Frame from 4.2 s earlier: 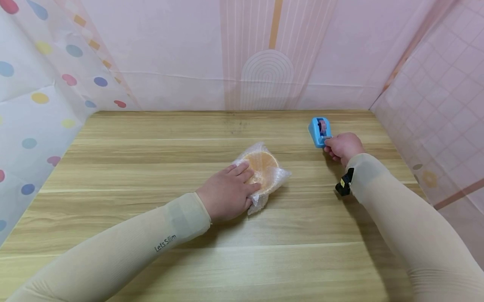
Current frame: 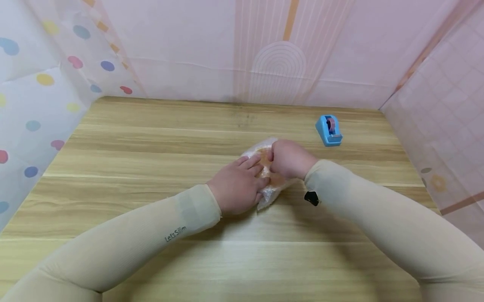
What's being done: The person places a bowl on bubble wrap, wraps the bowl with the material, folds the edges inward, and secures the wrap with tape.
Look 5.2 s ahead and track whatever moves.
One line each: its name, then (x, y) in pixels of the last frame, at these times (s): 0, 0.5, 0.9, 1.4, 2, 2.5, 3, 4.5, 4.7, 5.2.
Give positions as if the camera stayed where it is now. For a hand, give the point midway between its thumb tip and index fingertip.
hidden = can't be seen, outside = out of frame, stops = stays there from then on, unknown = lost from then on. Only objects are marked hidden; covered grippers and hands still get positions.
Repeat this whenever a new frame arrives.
right hand: (260, 166) (264, 169) (266, 172) (265, 173) (263, 174) (262, 172) (261, 172) (266, 181) stops

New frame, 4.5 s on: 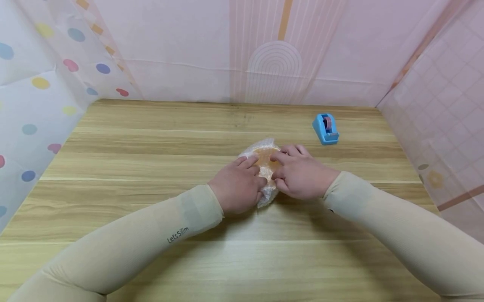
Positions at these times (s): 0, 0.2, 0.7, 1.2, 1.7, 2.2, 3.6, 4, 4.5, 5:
right hand: (263, 180) (263, 180) (260, 179) (257, 174) (255, 174) (258, 176) (260, 178) (253, 172) (261, 179) (265, 176)

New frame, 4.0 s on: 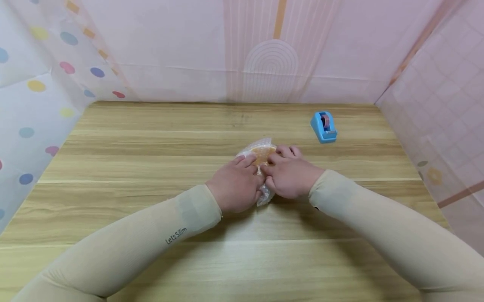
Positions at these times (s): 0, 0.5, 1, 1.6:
right hand: (251, 172) (259, 179) (263, 177) unknown

